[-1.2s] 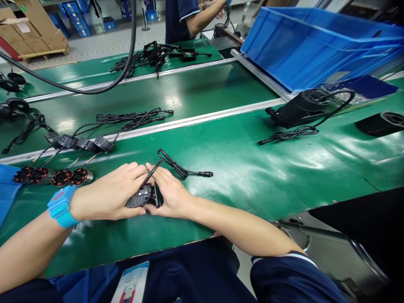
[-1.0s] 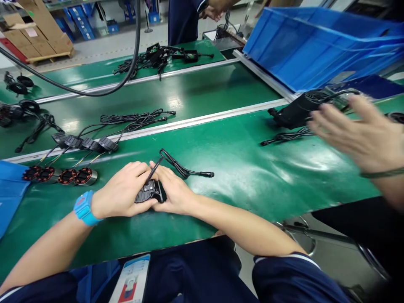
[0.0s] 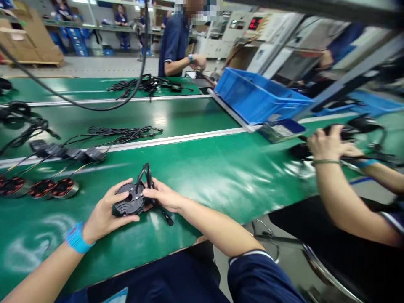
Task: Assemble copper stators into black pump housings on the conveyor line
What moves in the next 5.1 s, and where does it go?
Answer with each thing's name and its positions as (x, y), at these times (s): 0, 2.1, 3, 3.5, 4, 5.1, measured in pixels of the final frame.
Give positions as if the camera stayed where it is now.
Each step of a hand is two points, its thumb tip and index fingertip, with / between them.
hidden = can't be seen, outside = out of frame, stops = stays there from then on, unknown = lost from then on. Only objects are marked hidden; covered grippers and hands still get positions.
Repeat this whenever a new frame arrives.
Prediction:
assembled black pump with cable: (133, 199) (265, 138) (257, 140) (252, 141) stops
copper stator with wired black cap: (65, 189) (65, 189) (60, 205) (98, 218) (107, 234) (106, 233)
copper stator with wired black cap: (43, 189) (43, 189) (41, 197) (88, 201) (115, 208) (110, 208)
left hand: (136, 214)/(131, 194) (170, 220)/(171, 193) (76, 205)/(64, 214) (106, 228)/(96, 225) (111, 250)/(99, 243) (30, 186)/(29, 189)
right hand: (142, 193)/(144, 187) (240, 131)/(255, 123) (133, 145)/(132, 142) (194, 164)/(193, 156) (215, 184)/(217, 179) (120, 145)/(114, 132)

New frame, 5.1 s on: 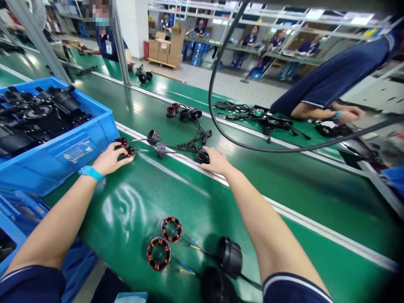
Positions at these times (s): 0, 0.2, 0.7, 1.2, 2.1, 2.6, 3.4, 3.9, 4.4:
copper stator with wired black cap: (128, 152) (126, 155) (171, 190) (179, 200) stops
copper stator with wired black cap: (121, 144) (120, 143) (171, 173) (184, 184) stops
copper stator with wired black cap: (171, 111) (171, 111) (171, 111) (171, 111) (171, 111) (171, 111) (171, 111) (171, 111) (217, 129)
copper stator with wired black cap: (176, 107) (176, 107) (176, 107) (176, 107) (176, 107) (176, 107) (176, 107) (176, 107) (220, 124)
left hand: (132, 159)/(127, 156) (134, 161)/(122, 161) (173, 204)/(163, 195) (184, 213)/(173, 204) (184, 214)/(174, 205) (184, 215)/(174, 204) (191, 189)/(195, 193) (181, 166)/(180, 161) (181, 171)/(182, 164)
right hand: (201, 164)/(202, 148) (204, 164)/(203, 159) (301, 218)/(309, 222) (284, 219)/(289, 211) (199, 207)/(198, 202) (197, 206)/(196, 206) (202, 180)/(199, 186) (211, 137)/(215, 129) (209, 129)/(217, 125)

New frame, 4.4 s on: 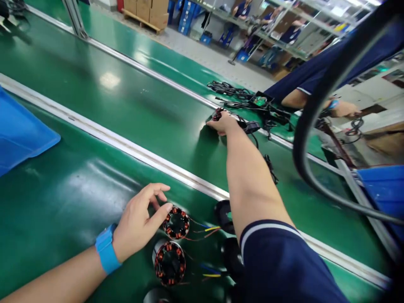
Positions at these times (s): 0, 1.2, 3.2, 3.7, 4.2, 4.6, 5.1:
copper stator with wired black cap: (215, 120) (150, 192) (135, 218) stops
copper stator with wired black cap: (220, 114) (150, 169) (152, 192) stops
black pump housing: hidden hidden hidden hidden (14, 217) (49, 235) outside
left hand: (167, 203)/(169, 190) (149, 216)/(145, 198) unknown
right hand: (204, 120)/(214, 115) (230, 170)/(229, 159) unknown

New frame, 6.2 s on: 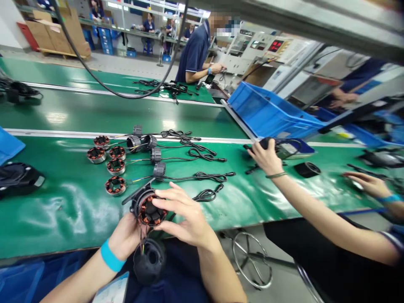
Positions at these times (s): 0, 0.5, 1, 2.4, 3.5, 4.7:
copper stator with wired black cap: (152, 210) (161, 204) (161, 209) (145, 203) (148, 204) (143, 207)
black pump housing: (151, 200) (154, 201) (156, 205) (141, 204) (146, 210) (150, 206)
right hand: (153, 230)/(151, 203) (145, 219)/(160, 192) (151, 219)/(160, 194) (183, 212)/(179, 181) (169, 197)/(156, 172) (151, 220)/(146, 173)

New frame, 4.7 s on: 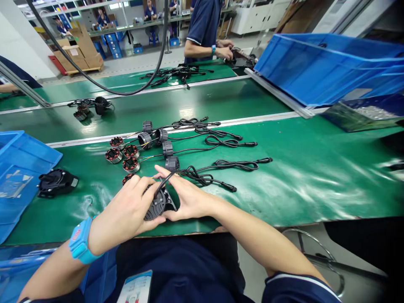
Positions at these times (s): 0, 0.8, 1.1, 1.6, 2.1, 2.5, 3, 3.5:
copper stator with wired black cap: (157, 205) (154, 205) (156, 203) (265, 189) (321, 137) (320, 140) (328, 140) (339, 140)
black pump housing: (160, 205) (156, 207) (157, 205) (265, 192) (321, 138) (325, 140) (332, 140) (338, 141)
left hand: (163, 215)/(161, 185) (165, 246)/(154, 171) (166, 241)/(159, 170) (261, 204)/(264, 183) (319, 138)/(322, 127) (317, 139)/(330, 125) (323, 141)/(350, 124) (316, 149)/(353, 127)
right hand: (164, 219)/(153, 170) (185, 181)/(188, 178) (164, 196)/(162, 184) (281, 196)/(275, 192) (373, 141)/(356, 147) (368, 151)/(363, 152) (351, 169)/(365, 158) (342, 157)/(365, 151)

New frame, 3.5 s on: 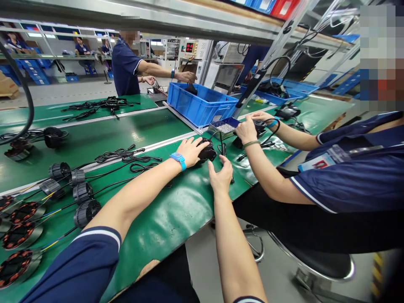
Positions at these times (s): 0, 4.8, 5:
copper stator with wired black cap: (206, 151) (157, 166) (157, 166)
copper stator with wired black cap: (19, 268) outside (2, 275)
black pump housing: (206, 152) (158, 168) (158, 168)
right hand: (210, 162)/(219, 155) outside/(32, 289) (31, 279)/(30, 273)

